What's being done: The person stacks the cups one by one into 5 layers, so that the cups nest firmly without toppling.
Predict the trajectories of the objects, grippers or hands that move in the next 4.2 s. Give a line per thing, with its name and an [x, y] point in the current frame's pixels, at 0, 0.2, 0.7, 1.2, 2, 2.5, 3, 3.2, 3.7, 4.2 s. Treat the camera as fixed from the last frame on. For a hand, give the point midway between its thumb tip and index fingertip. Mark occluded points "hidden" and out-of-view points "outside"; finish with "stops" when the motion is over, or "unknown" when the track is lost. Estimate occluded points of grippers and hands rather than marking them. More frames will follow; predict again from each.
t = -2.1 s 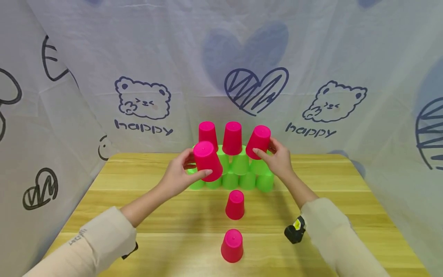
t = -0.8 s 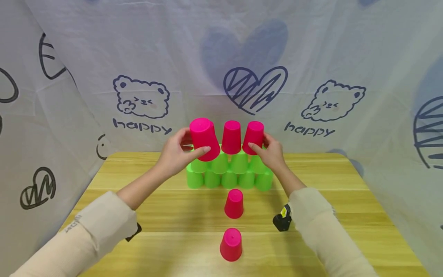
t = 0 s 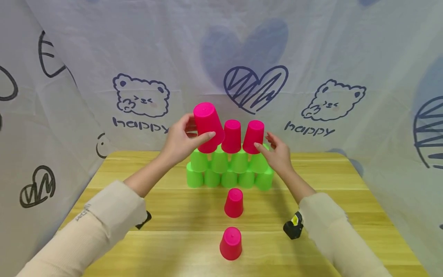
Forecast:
pink plastic cup: [208, 125] [210, 119] [213, 116] [218, 111] [217, 109] [216, 111] [219, 110] stops
left hand: [207, 127] [208, 122] [212, 118] [216, 113] [216, 109] [215, 111] [218, 111] stops
right hand: [258, 138] [260, 139] [261, 155] [254, 174] [241, 193] [236, 197] [233, 199] stops

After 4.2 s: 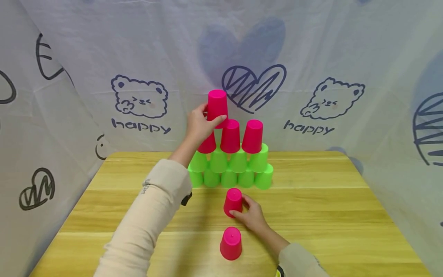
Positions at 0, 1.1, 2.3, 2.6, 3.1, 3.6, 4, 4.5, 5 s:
pink plastic cup: [233, 202] [237, 191] [241, 183] [243, 182] [246, 180] [249, 176] [252, 170] [253, 162] [255, 152]
left hand: [217, 111] [202, 116] [200, 164] [201, 175] [208, 199] [216, 217] [222, 229] [230, 236] [232, 238]
right hand: [233, 199] [235, 188] [239, 181] [241, 180] [244, 178] [247, 175] [250, 169] [251, 162] [252, 154]

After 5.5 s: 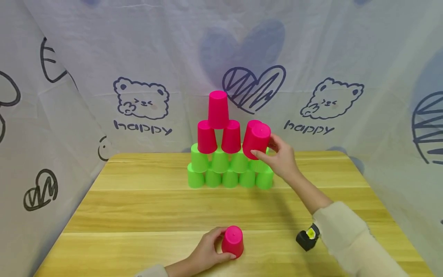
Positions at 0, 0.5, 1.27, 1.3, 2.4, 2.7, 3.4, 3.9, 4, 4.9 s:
pink plastic cup: [257, 142] [256, 134] [248, 115] [248, 115] [244, 109] stops
pink plastic cup: [233, 242] [230, 239] [228, 237] [228, 236] [229, 232] [228, 221] [219, 184] [215, 170] [214, 167] [208, 127]
left hand: [233, 237] [231, 235] [229, 232] [229, 232] [229, 227] [227, 217] [218, 183] [214, 170] [213, 167] [208, 132]
right hand: [254, 143] [253, 135] [245, 119] [244, 118] [241, 112] [241, 112] [243, 114] stops

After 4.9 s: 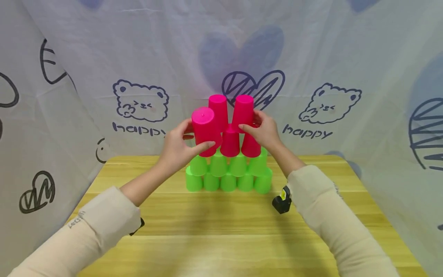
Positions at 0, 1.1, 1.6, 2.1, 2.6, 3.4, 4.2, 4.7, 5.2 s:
pink plastic cup: [207, 130] [213, 86] [223, 80] [224, 79] [232, 80] stops
left hand: [207, 135] [214, 93] [222, 86] [223, 85] [231, 86] [230, 85] [215, 82] [202, 99] [200, 125]

